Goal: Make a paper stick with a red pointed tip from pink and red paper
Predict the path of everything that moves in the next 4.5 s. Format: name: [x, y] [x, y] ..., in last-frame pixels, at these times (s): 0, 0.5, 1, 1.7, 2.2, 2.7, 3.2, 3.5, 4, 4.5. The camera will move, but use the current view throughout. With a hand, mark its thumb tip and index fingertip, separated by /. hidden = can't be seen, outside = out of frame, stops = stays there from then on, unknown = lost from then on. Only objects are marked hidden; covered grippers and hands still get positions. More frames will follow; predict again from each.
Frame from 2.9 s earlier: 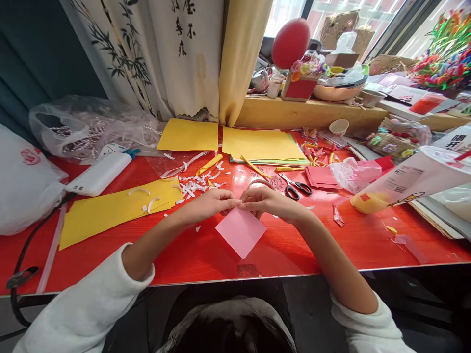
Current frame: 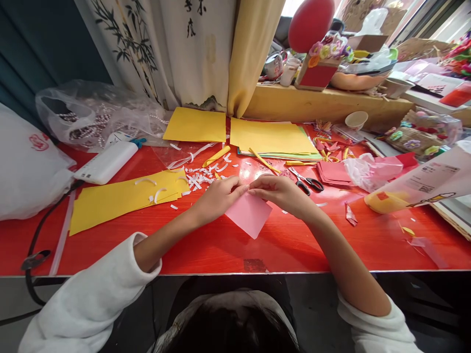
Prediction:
pink square paper: [249, 213] [248, 214] [245, 218] [249, 221] [252, 224] [254, 227] [255, 230] [251, 227] [253, 232] [254, 233]
left hand: [249, 186]/[243, 196] [250, 185]/[239, 199] [251, 187]/[243, 200] [252, 191]/[243, 202] [257, 195]/[249, 201] [255, 196]/[249, 203] [258, 201]/[251, 207] [258, 206]/[251, 209] [258, 206]/[251, 209] [258, 209]/[250, 213]
right hand: [250, 190]/[250, 196] [249, 192]/[252, 199] [248, 199]/[251, 201] [248, 200]/[251, 204] [251, 200]/[253, 206] [252, 204]/[254, 208] [252, 206]/[254, 211] [253, 216]/[256, 218] stops

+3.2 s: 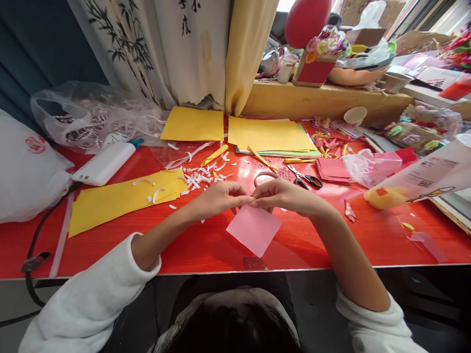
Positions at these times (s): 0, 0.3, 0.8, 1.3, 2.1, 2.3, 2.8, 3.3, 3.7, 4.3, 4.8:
pink square paper: [254, 228] [249, 226] [251, 230] [253, 231] [251, 234] [251, 236] [250, 235] [244, 232] [245, 231] [249, 227] [247, 219]
left hand: [256, 199]/[250, 206] [256, 204]/[249, 207] [257, 204]/[250, 207] [257, 207]/[248, 211] [258, 213]/[246, 214] [260, 213]/[247, 215] [258, 212]/[246, 214] [257, 212]/[246, 214] [258, 211]/[247, 211] [258, 204]/[246, 213] [257, 192]/[248, 205]
right hand: [250, 205]/[252, 209] [251, 214]/[255, 216] [251, 215]/[257, 218] [251, 216]/[255, 219] [248, 208]/[257, 220] [248, 207]/[257, 220] [250, 207]/[255, 216] [251, 209]/[253, 217] [252, 210]/[255, 218] [254, 206]/[258, 216] [252, 195]/[259, 205]

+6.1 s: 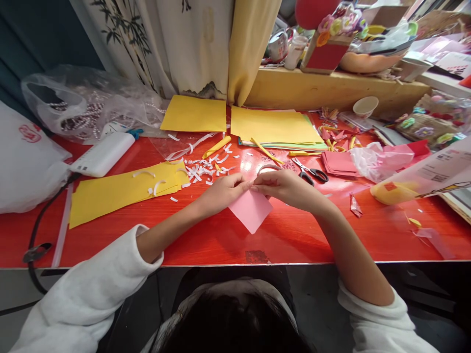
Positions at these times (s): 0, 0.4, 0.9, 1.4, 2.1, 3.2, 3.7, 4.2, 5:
pink square paper: [251, 209] [253, 208] [254, 207] [254, 208] [252, 204] [251, 202] [249, 203] [243, 200] [249, 203]
right hand: [254, 187]/[257, 195] [253, 187]/[255, 194] [252, 187]/[253, 193] [251, 189]/[252, 194] [251, 186]/[252, 190] [251, 186]/[252, 189] [250, 184]/[252, 190] [252, 178]/[251, 185] [252, 178]/[249, 180]

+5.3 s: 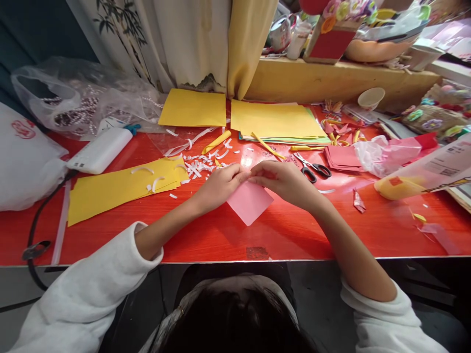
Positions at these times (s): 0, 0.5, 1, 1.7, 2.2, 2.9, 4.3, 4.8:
pink square paper: [249, 201] [250, 198] [252, 201] [254, 200] [253, 198] [251, 194] [252, 190] [252, 190]
right hand: [252, 178]/[252, 180] [257, 174]/[255, 180] [255, 174]/[257, 183] [254, 175]/[262, 187] [255, 176]/[258, 184] [254, 172]/[255, 181] stops

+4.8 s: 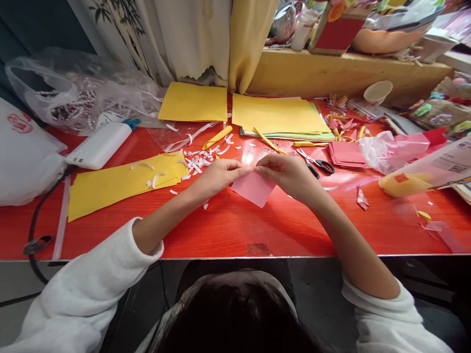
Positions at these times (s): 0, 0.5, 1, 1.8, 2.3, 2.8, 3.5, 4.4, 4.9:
left hand: [255, 170]/[250, 179] [256, 171]/[248, 179] [255, 172]/[246, 179] [255, 173]/[247, 180] [254, 172]/[248, 178] [251, 176]/[247, 182] [253, 176]/[246, 182] [250, 179]/[244, 189] [254, 176]/[250, 178]

